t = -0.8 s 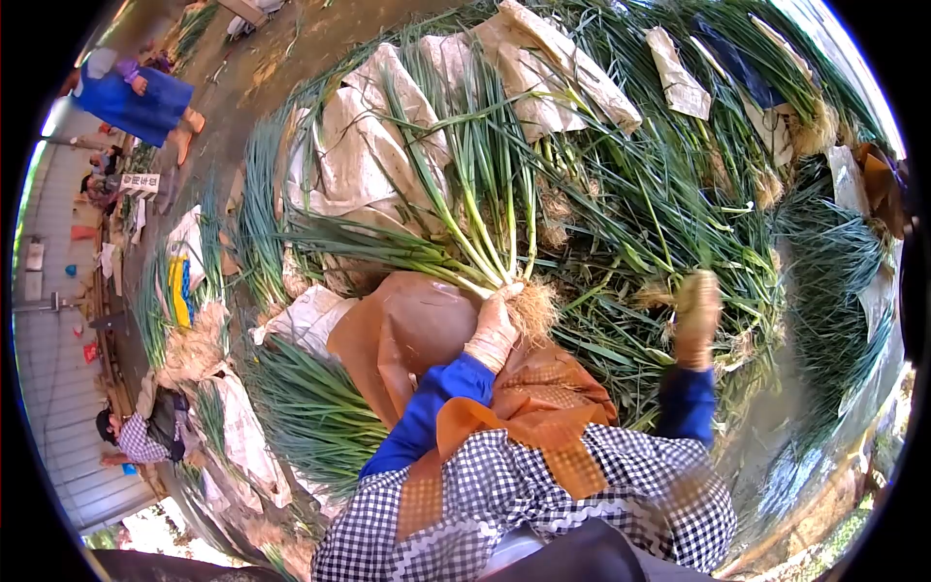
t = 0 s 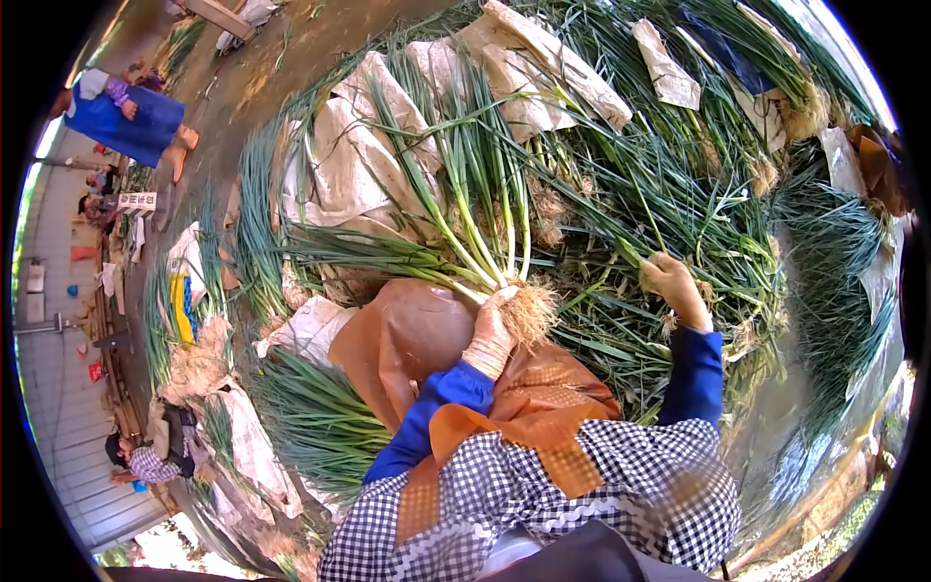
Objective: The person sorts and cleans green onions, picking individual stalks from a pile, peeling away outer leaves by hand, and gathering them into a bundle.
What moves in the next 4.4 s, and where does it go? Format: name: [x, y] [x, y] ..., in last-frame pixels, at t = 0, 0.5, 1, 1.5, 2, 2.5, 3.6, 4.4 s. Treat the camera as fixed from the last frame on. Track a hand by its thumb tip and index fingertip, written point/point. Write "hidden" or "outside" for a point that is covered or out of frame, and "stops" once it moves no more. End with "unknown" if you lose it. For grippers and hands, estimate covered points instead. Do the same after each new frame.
bunch of green onions: [477, 243] [463, 255] [467, 248] [472, 245] [476, 245] [469, 243] stops
thin green onion leaf: hidden hidden hidden hidden hidden hidden [509, 200] [572, 263]
left hand: [512, 290]/[518, 279] [500, 311]/[502, 289] [492, 310]/[512, 293] [503, 305]/[514, 291] [509, 304]/[515, 291] [505, 298]/[514, 285] [520, 301]/[517, 285] [525, 302]/[526, 287]
right hand: [648, 265]/[649, 274] [528, 223]/[540, 228] [527, 225]/[508, 234] [542, 211]/[526, 208] [528, 219]/[517, 228] [605, 304]/[607, 293] [515, 248]/[518, 240] [584, 271]/[591, 263]

